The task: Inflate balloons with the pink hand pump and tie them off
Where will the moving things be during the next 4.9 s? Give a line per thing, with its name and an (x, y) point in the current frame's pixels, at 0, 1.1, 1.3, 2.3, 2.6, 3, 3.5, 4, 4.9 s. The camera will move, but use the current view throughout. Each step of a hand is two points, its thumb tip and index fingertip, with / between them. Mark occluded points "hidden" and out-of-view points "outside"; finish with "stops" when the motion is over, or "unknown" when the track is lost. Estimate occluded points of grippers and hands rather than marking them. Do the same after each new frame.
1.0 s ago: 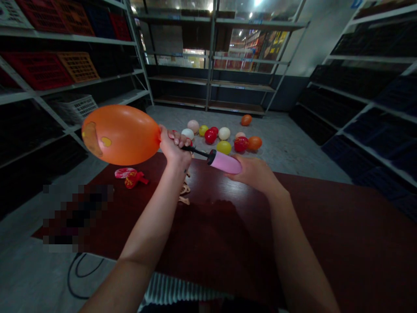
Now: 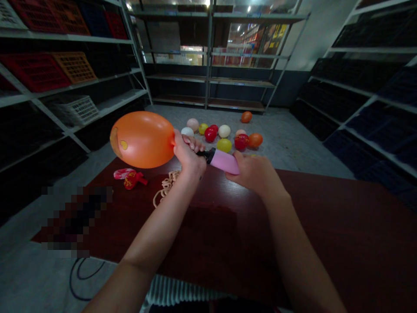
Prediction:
orange balloon with bear print: (143, 139) (109, 140) (121, 144) (105, 144) (112, 142) (134, 135) (110, 136) (102, 142) (131, 136)
pink hand pump: (224, 162) (241, 159) (232, 160) (243, 157) (241, 158) (223, 160) (225, 160) (236, 159) (220, 160)
left hand: (170, 123)/(185, 143) (144, 118)/(162, 137) (156, 121)/(173, 140) (143, 120)/(157, 137) (148, 125)/(160, 137) (170, 125)/(185, 143) (150, 119)/(166, 137) (137, 118)/(153, 136) (163, 123)/(177, 140)
right hand: (227, 171)/(233, 161) (242, 168)/(243, 159) (235, 169)/(239, 159) (243, 163)/(244, 153) (242, 165)/(245, 153) (226, 169)/(232, 160) (226, 168)/(232, 158) (238, 165)/(240, 154) (221, 169)/(227, 158)

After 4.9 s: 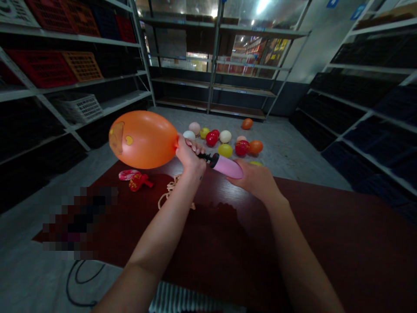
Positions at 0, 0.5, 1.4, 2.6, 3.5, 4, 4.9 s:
orange balloon with bear print: (143, 139) (120, 145) (140, 142) (126, 135) (126, 133) (102, 127) (129, 134)
pink hand pump: (227, 167) (249, 166) (230, 168) (242, 166) (238, 166) (249, 165) (234, 167)
left hand: (175, 128)/(188, 145) (154, 121)/(168, 140) (180, 128)/(195, 148) (173, 128)/(179, 143) (169, 130)/(172, 142) (159, 121)/(166, 141) (176, 127)/(182, 144)
right hand: (227, 175)/(233, 164) (248, 172)/(250, 162) (229, 177)/(235, 167) (242, 174)/(248, 164) (238, 173)/(243, 164) (247, 172)/(251, 163) (232, 177)/(236, 165)

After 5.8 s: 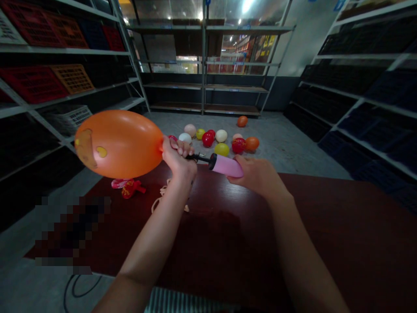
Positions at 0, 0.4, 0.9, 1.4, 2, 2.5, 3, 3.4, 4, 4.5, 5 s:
orange balloon with bear print: (119, 143) (127, 142) (102, 148) (102, 148) (137, 146) (94, 147) (114, 130) (158, 124) (151, 109) (193, 87) (179, 137)
pink hand pump: (226, 166) (218, 166) (243, 163) (231, 162) (216, 167) (238, 168) (220, 177) (218, 188) (223, 207) (226, 207) (223, 208)
left hand: (165, 132)/(174, 149) (166, 130)/(177, 148) (146, 127)/(160, 146) (148, 126)/(161, 146) (166, 132)/(179, 149) (144, 127)/(159, 146) (160, 123)/(170, 143) (195, 130)/(195, 142) (186, 120)/(183, 126) (207, 126)/(204, 132) (201, 145)/(201, 158)
right hand: (228, 175)/(235, 165) (218, 176)/(224, 162) (240, 167)/(245, 157) (235, 170)/(241, 159) (218, 178)/(224, 167) (238, 176)/(239, 167) (217, 185)/(216, 173) (208, 183)/(206, 181) (221, 202)/(209, 202) (223, 199)/(212, 198) (217, 205)/(209, 202)

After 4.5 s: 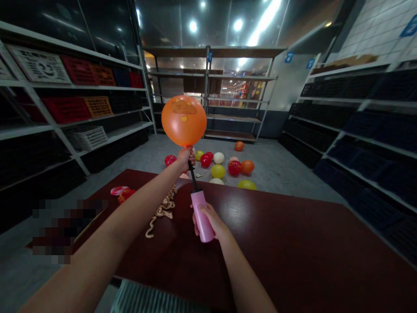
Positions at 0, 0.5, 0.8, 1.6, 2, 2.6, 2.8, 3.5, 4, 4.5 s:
orange balloon with bear print: (184, 121) (170, 154) (119, 147) (132, 146) (140, 172) (86, 168) (96, 157) (149, 162) (84, 151) (86, 144)
pink hand pump: (203, 215) (198, 214) (194, 219) (197, 203) (200, 200) (195, 203) (195, 202) (206, 198) (195, 203) (200, 199)
left hand: (194, 148)/(190, 152) (187, 161)/(185, 172) (164, 158)/(164, 168) (166, 165)/(168, 175) (175, 172)/(176, 181) (137, 161)/(139, 170) (139, 154)/(142, 165) (180, 163)/(185, 175) (138, 155)/(145, 169) (146, 145)/(153, 159)
right hand: (199, 206)/(192, 206) (192, 209)/(188, 209) (185, 218)/(186, 214) (196, 211)/(201, 195) (201, 209)/(205, 194) (198, 209)/(202, 195) (198, 208)/(203, 196) (204, 204)/(211, 192) (197, 208)/(203, 195) (200, 206)/(207, 194)

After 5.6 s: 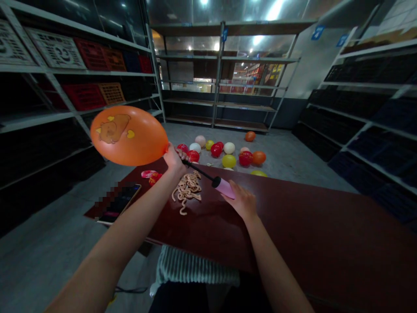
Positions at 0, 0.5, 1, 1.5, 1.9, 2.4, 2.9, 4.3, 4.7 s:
orange balloon with bear print: (130, 136) (148, 119) (183, 133) (142, 133) (134, 122) (196, 127) (156, 137) (173, 122) (115, 124)
pink hand pump: (223, 187) (234, 185) (237, 181) (228, 186) (229, 185) (238, 180) (223, 184) (230, 181) (223, 185)
left hand: (170, 139)/(176, 152) (189, 127)/(194, 143) (218, 142)/(225, 158) (182, 136)/(190, 151) (176, 122)/(184, 141) (223, 140)/(228, 155) (189, 141)/(194, 154) (208, 143)/(211, 153) (170, 128)/(175, 142)
right hand: (224, 192)/(229, 182) (229, 190)/(236, 181) (232, 187)/(240, 178) (227, 191)/(233, 181) (225, 191)/(232, 181) (233, 185)/(242, 178) (222, 190)/(229, 179) (227, 187)/(235, 178) (222, 191)/(228, 180)

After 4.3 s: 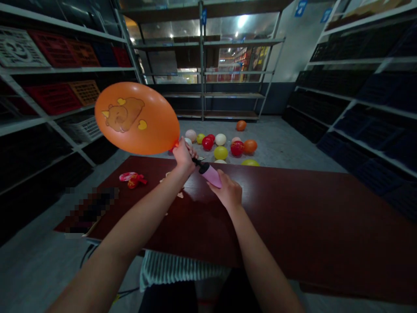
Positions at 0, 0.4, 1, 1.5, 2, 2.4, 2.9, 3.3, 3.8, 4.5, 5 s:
orange balloon with bear print: (137, 118) (59, 126) (166, 106) (147, 130) (64, 128) (103, 115) (165, 120) (120, 138) (74, 128) (153, 136) (91, 127)
pink hand pump: (211, 176) (203, 181) (220, 173) (210, 174) (203, 182) (214, 175) (221, 171) (209, 179) (206, 181) (221, 175) (208, 181)
left hand: (184, 138)/(186, 148) (135, 125)/(142, 140) (199, 123)/(201, 139) (184, 139)/(188, 150) (132, 125)/(144, 141) (160, 114)/(170, 134) (200, 130)/(206, 147) (165, 134)/(175, 151) (135, 127)/(147, 144) (194, 137)/(202, 151) (150, 137)/(160, 149)
right hand: (210, 182)/(217, 171) (205, 186)/(211, 175) (215, 178)/(224, 170) (209, 181)/(217, 171) (206, 186)/(212, 175) (212, 180)/(220, 172) (216, 177)/(225, 169) (210, 184)/(216, 174) (209, 186)/(215, 176) (217, 180)/(226, 171) (210, 185)/(216, 174)

